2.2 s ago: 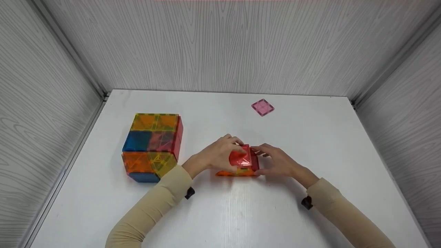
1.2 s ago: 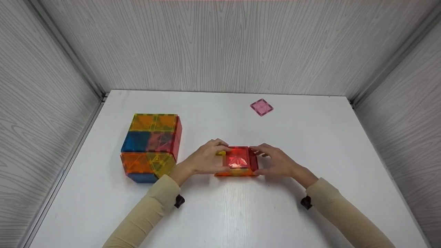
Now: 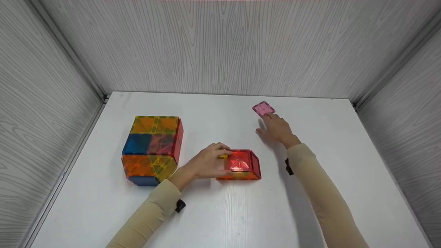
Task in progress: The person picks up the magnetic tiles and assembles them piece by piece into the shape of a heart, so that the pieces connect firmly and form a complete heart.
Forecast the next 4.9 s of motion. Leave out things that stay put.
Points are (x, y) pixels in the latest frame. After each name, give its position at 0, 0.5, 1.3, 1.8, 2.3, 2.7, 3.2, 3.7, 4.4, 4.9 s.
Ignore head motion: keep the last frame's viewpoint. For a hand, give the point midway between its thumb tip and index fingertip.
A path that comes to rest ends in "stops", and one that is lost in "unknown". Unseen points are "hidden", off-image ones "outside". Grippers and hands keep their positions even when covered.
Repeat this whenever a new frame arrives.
pink square magnetic tile: (263, 110) (266, 115) (276, 135) (277, 140) (276, 139) (274, 142) (271, 141) (258, 154) (252, 160) (242, 160)
left hand: (230, 160) (230, 160) (233, 162) (236, 163) (236, 163) (236, 163) (239, 154) (252, 151) (248, 156) (242, 156)
right hand: (257, 120) (261, 126) (273, 147) (276, 146) (274, 139) (272, 142) (268, 142) (256, 153) (258, 156) (253, 157)

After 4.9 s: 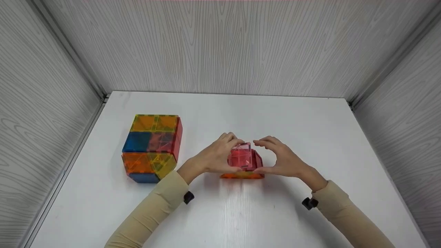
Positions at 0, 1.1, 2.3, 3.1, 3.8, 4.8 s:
pink square magnetic tile: (240, 156) (224, 163) (224, 167) (224, 167) (228, 174) (231, 178)
red square magnetic tile: (243, 160) (243, 160) (243, 170) (242, 173) (247, 173) hidden
small orange, yellow and red trapezoid tile assembly: (243, 169) (240, 165) (241, 168) (240, 163) stops
left hand: (240, 153) (224, 160) (228, 157) (229, 159) (229, 162) (190, 146)
right hand: (251, 154) (250, 159) (251, 158) (249, 157) (253, 156) (239, 160)

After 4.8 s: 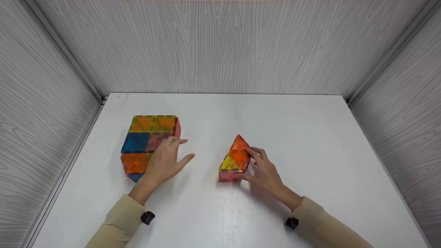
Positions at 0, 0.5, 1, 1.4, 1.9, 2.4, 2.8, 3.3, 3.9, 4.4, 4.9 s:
pink square magnetic tile: (230, 176) (223, 170) (219, 164) (219, 161) (217, 158) (215, 156) (215, 155) (219, 152) (220, 151) (229, 145) hidden
small orange, yellow and red trapezoid tile assembly: (236, 159) (226, 154) (221, 148) (219, 145) (218, 142) (215, 140) (216, 139) (218, 137) (218, 137) (222, 130) (222, 123)
large multicolored magnetic tile assembly: (151, 147) (151, 147) (151, 147) (151, 147) (164, 148) (177, 148) (182, 147) (185, 148) (185, 148) (194, 149) (203, 147)
left hand: (189, 146) (146, 136) (143, 137) (144, 137) (156, 138) (170, 138) (176, 138) (177, 140) (175, 134) (182, 142) (192, 150)
right hand: (237, 158) (229, 152) (224, 146) (223, 143) (221, 140) (218, 138) (219, 137) (222, 136) (217, 143) (225, 134) (228, 127)

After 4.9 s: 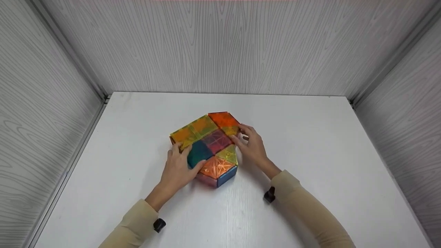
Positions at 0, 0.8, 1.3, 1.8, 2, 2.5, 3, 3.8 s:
large multicolored magnetic tile assembly: (206, 147) (205, 147) (205, 147) (215, 146) (221, 144) (230, 144) (232, 145) (246, 140)
left hand: (195, 150) (182, 137) (182, 138) (191, 146) (197, 150) (207, 155) (210, 153) (236, 158)
right hand: (231, 127) (216, 162) (214, 163) (236, 158) (247, 156) (254, 152) (247, 154) (271, 138)

